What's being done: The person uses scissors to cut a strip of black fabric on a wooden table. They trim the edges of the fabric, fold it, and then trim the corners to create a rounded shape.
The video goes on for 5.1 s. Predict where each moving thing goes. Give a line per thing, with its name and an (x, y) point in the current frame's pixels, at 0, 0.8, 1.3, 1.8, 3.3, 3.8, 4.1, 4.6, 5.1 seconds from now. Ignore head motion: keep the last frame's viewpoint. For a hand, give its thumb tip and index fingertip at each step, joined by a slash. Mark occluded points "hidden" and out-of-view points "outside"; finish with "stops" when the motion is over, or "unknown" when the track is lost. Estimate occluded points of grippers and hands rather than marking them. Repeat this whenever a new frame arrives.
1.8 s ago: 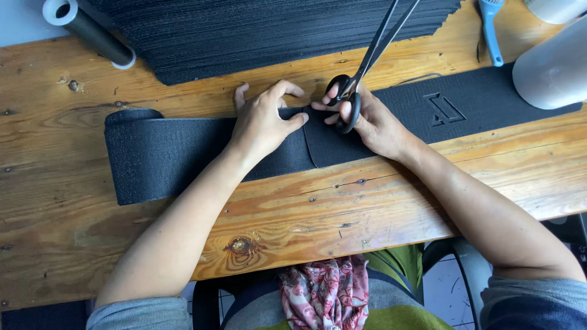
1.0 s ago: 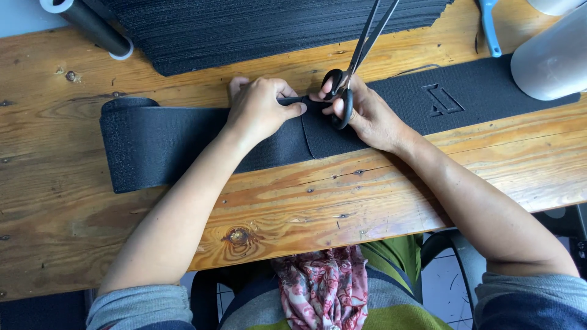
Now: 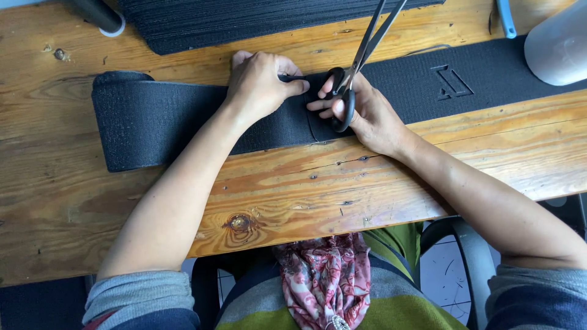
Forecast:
black-handled scissors: (350, 75) (348, 80) (358, 105) (363, 170) (396, 37) (391, 47) (345, 162) (335, 179) (307, 149)
long black fabric strip with logo: (298, 119) (297, 119) (299, 117) (300, 115) (279, 103) stops
left hand: (311, 85)/(301, 77) (309, 83)/(302, 79) (309, 84)/(301, 81) (311, 84)/(302, 84) (287, 73)/(281, 71) stops
right hand: (336, 105)/(327, 91) (336, 109)/(326, 96) (370, 123)/(340, 141) (377, 182)/(359, 206) (393, 68)/(384, 62) (385, 68)/(377, 69) (358, 175)/(347, 198) (344, 192)/(340, 221) (315, 156)/(309, 189)

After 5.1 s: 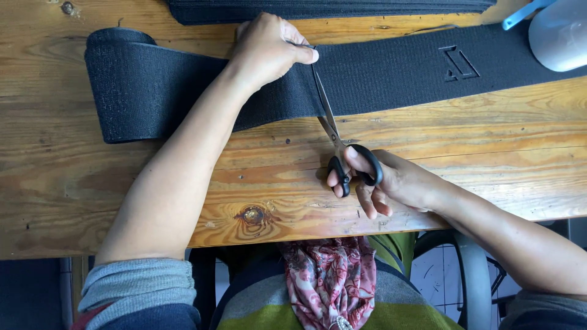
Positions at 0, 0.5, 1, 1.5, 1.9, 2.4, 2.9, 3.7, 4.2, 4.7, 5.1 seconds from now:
right hand: (349, 151)/(331, 185) (351, 138)/(326, 175) (353, 139)/(329, 177) (350, 141)/(330, 177) (350, 140)/(330, 178) (349, 142)/(336, 177) (346, 141)/(336, 179) (349, 142)/(335, 176) stops

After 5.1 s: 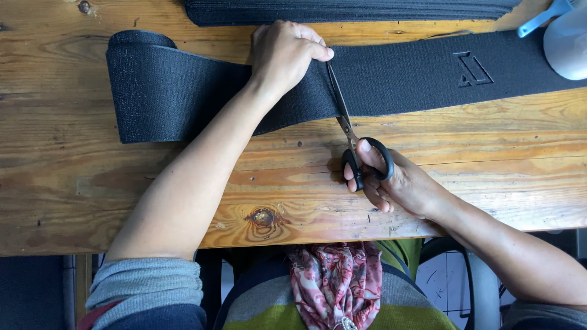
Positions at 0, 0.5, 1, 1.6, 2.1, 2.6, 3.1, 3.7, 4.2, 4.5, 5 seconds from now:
left hand: (334, 52)/(324, 50) (334, 52)/(324, 50) (332, 51)/(324, 50) (333, 50)/(325, 50) (333, 48)/(326, 55) (334, 48)/(327, 54) (333, 47)/(323, 53) (332, 48)/(325, 55) (334, 48)/(325, 53) (335, 47)/(325, 52) (331, 35)/(315, 56)

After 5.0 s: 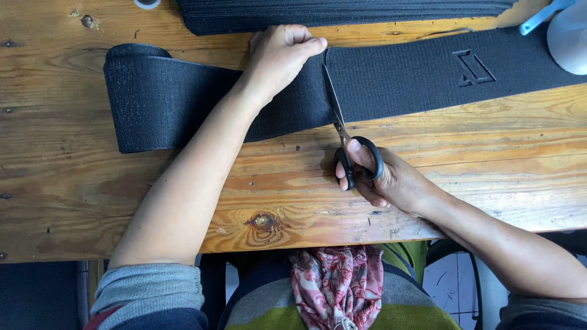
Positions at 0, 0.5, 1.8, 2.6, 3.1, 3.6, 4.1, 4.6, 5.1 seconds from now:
left hand: (326, 40)/(312, 61) (331, 49)/(318, 60) (329, 55)/(329, 59) (330, 55)/(330, 58) (330, 55)/(331, 57) (329, 54)/(331, 58) (330, 49)/(330, 56) (321, 48)/(294, 74) (318, 51)/(296, 73)

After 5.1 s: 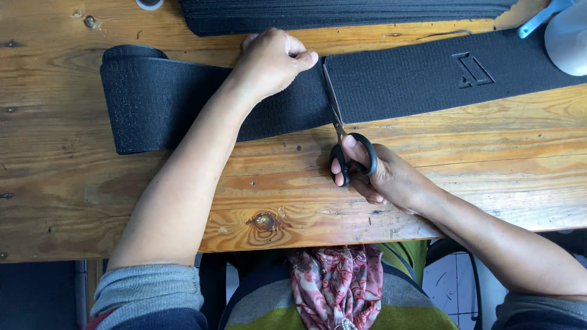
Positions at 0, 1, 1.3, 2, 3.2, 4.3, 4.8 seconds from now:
left hand: (319, 53)/(297, 74) (316, 54)/(287, 71) (316, 54)/(287, 71) (315, 52)/(287, 71) (314, 51)/(283, 67) (314, 52)/(289, 71) (314, 52)/(285, 69)
right hand: (346, 138)/(334, 173) (345, 140)/(333, 173) (345, 138)/(331, 172) (343, 133)/(332, 167) (342, 126)/(331, 162) stops

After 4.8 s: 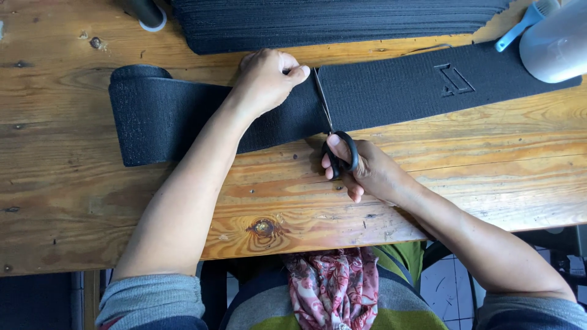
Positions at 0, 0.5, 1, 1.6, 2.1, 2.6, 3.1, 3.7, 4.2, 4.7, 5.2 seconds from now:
right hand: (331, 138)/(325, 168) (331, 131)/(322, 162) (330, 133)/(324, 162) (330, 128)/(321, 159) (330, 129)/(323, 160) (331, 131)/(325, 161) (332, 125)/(322, 156) stops

